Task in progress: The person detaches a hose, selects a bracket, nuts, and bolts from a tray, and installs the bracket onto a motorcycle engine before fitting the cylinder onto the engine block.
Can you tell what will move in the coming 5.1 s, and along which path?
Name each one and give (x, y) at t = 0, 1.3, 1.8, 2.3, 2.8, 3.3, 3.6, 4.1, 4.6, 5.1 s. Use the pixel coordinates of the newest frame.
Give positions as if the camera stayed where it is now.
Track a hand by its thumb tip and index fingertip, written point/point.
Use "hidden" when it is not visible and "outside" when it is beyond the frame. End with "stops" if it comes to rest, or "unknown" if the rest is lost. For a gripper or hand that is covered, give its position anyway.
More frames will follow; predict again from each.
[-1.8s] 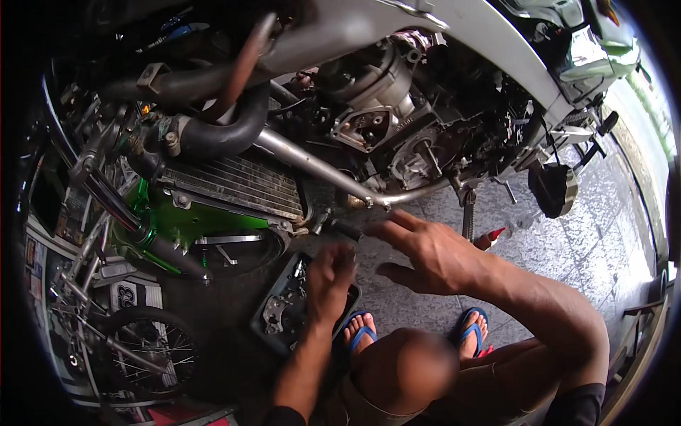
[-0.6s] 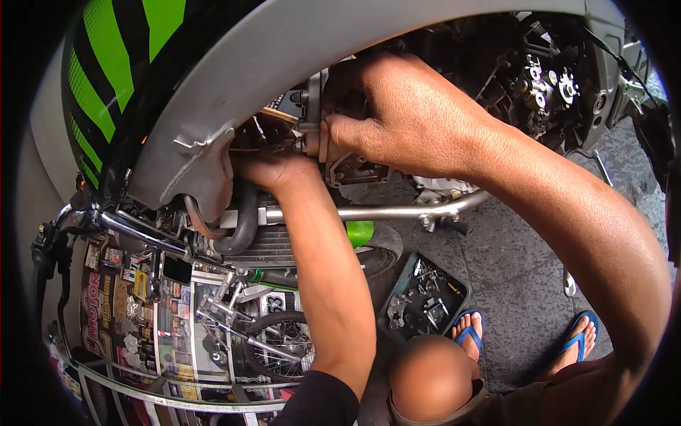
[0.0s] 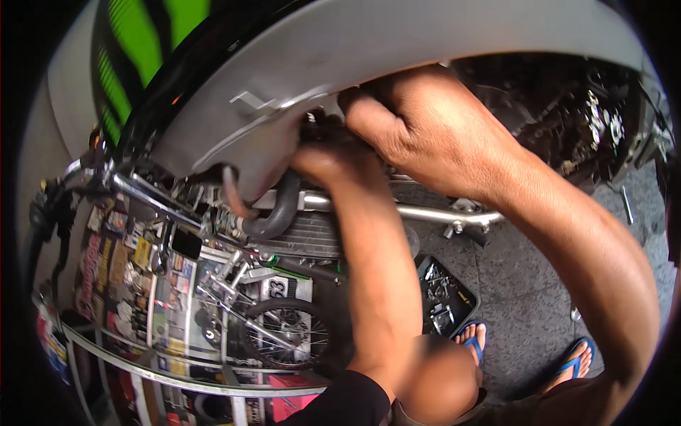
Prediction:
black rubber radiator hose: (285, 204) (385, 174) (348, 183) (332, 189) (350, 180) (350, 179) (349, 177) (351, 185) (351, 183) (351, 179)
small metal hose clamp: hidden hidden hidden hidden hidden (510, 182) (501, 202) (495, 204) (488, 199) (483, 186)
left hand: (272, 118)/(292, 83) (364, 123)/(364, 107) (350, 116)/(344, 107) (347, 128)/(328, 117) (384, 167)/(399, 145) (401, 136)/(425, 123) (404, 139)/(427, 124) (417, 156)/(435, 143) (419, 158)/(435, 141) (414, 152)/(430, 135)
right hand: (362, 124)/(370, 113) (351, 82)/(335, 52) (354, 107)/(334, 78) (372, 79)/(382, 85) (463, 95)/(459, 159) (535, 145)/(513, 146) (524, 218)/(495, 170) (513, 232)/(497, 186) (484, 219)/(492, 170) (467, 208)/(485, 165)

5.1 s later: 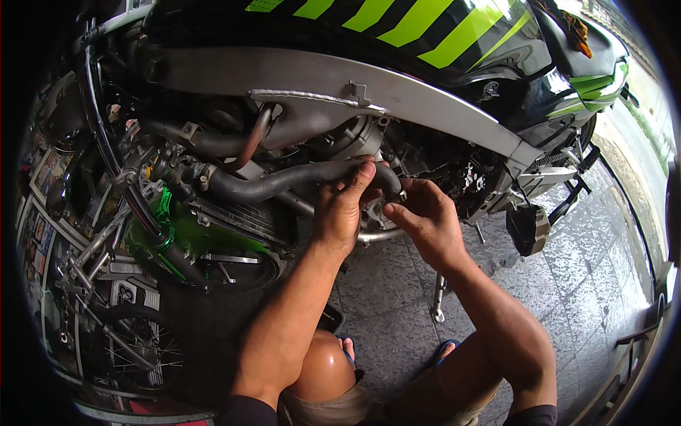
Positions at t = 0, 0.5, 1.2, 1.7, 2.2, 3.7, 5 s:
black rubber radiator hose: (299, 174) (298, 175) (296, 173) (292, 172) (290, 169) (265, 168) (261, 164)
small metal hose clamp: (397, 198) (401, 199) (399, 198) (406, 197) (400, 180) hidden hidden
left hand: (368, 165)/(371, 160) (366, 166)/(370, 160) (369, 162)/(377, 159) (371, 161)/(375, 157) (372, 153)/(378, 149) (322, 117)/(302, 94) (307, 109)/(299, 94)
right hand: (388, 208)/(398, 187) (398, 201)/(394, 192) (398, 203)/(401, 185) (406, 200)/(400, 200) (397, 183)/(394, 171) (368, 113)/(372, 100) (372, 113)/(371, 105)

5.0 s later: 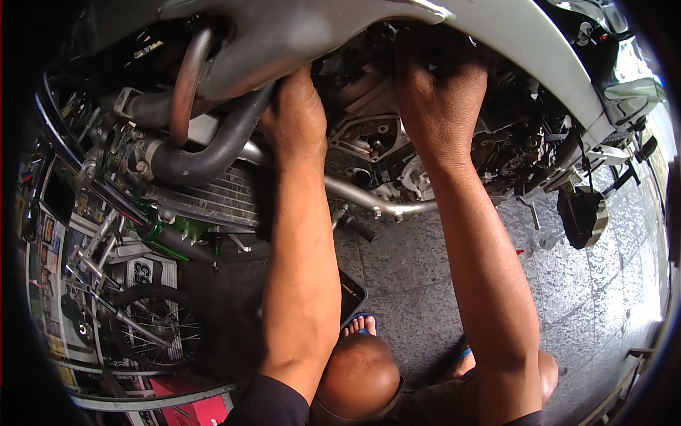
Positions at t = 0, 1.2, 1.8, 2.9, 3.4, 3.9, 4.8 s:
black rubber radiator hose: (240, 125) (238, 129) (238, 128) (230, 135) (232, 133) (232, 134) (224, 140)
left hand: (305, 39)/(294, 22) (318, 24)/(322, 24) (325, 14)/(323, 3) (290, 23)/(305, 16) (273, 15)/(351, 3) (299, 25)/(318, 18) (305, 15)/(329, 8)
right hand: (408, 40)/(405, 30) (369, 37)/(384, 37) (367, 36)/(382, 30) (369, 36)/(377, 36) (367, 34)/(379, 35) (367, 34)/(378, 36) (366, 36)/(385, 28)

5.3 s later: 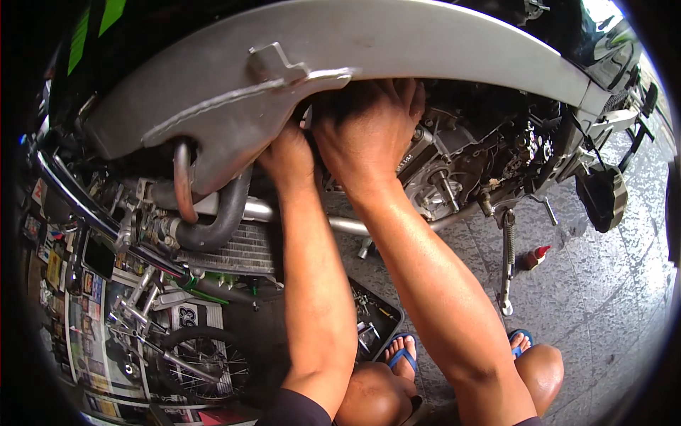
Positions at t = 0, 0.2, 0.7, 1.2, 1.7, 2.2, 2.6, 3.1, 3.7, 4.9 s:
left hand: (276, 90)/(283, 77) (275, 84)/(286, 72) (267, 84)/(289, 67) (265, 84)/(293, 63) (266, 87)/(292, 68) (272, 89)/(289, 74) (296, 86)/(312, 79) (310, 88)/(306, 73) (292, 98)/(313, 76) (331, 94)/(319, 82)
right hand: (333, 80)/(347, 68) (333, 83)/(346, 69) (329, 97)/(347, 74) (306, 118)/(315, 83) (314, 120)/(318, 85) (314, 123)/(330, 90) (370, 104)/(383, 71) (347, 107)/(362, 71) (327, 96)/(351, 63) (367, 72)/(362, 74)

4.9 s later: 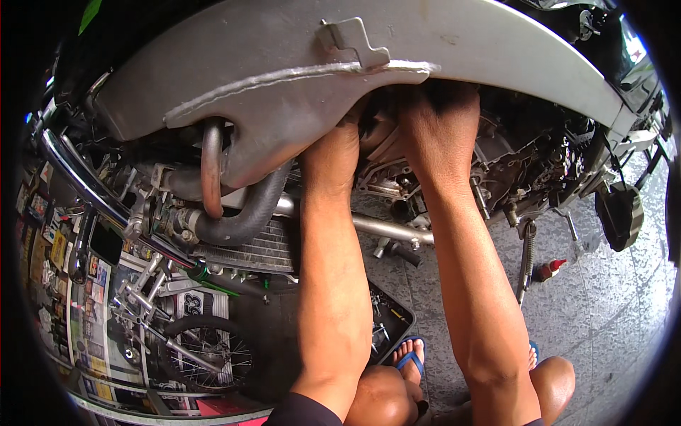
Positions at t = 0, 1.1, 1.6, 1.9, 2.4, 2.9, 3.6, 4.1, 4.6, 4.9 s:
black rubber radiator hose: (261, 204) hidden hidden hidden (278, 179) (273, 179) (261, 188) (263, 186) (269, 184) (271, 180)
right hand: (411, 68)/(404, 69) (447, 321)/(449, 318) (433, 320)/(427, 313) (427, 314)/(425, 293) (421, 340)/(423, 325) (426, 337)/(433, 333) (421, 338)/(428, 332) (429, 336)/(434, 326) (450, 176)/(451, 150) (456, 250)/(456, 238)

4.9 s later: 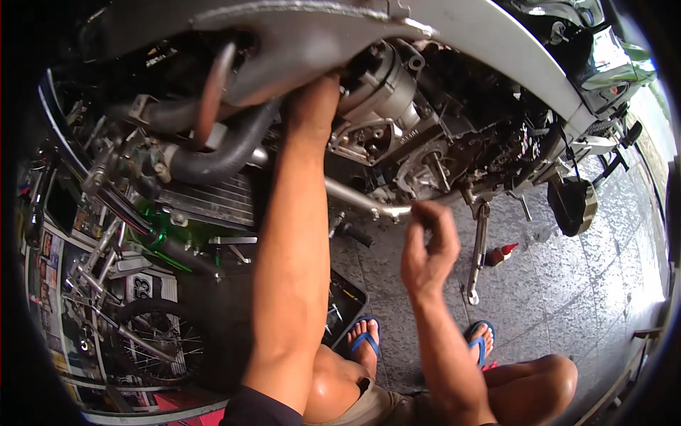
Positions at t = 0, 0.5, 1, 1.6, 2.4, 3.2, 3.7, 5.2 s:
black rubber radiator hose: (244, 140) (218, 143) (235, 137) (265, 132) (313, 122) (298, 102) (255, 117) (259, 124)
left hand: (342, 55)/(334, 41) (304, 69)/(297, 58) (309, 73)/(300, 62) (327, 70)/(313, 58) (373, 57)/(373, 50) (362, 29)/(341, 11) (350, 40)/(323, 21) (370, 47)/(347, 25)
right hand: (419, 220)/(420, 207) (374, 323)/(382, 321) (403, 315)/(401, 310) (481, 292)/(476, 289) (531, 292)/(528, 282) (535, 290)/(530, 283) (531, 288)/(524, 280) (530, 287)/(524, 277)

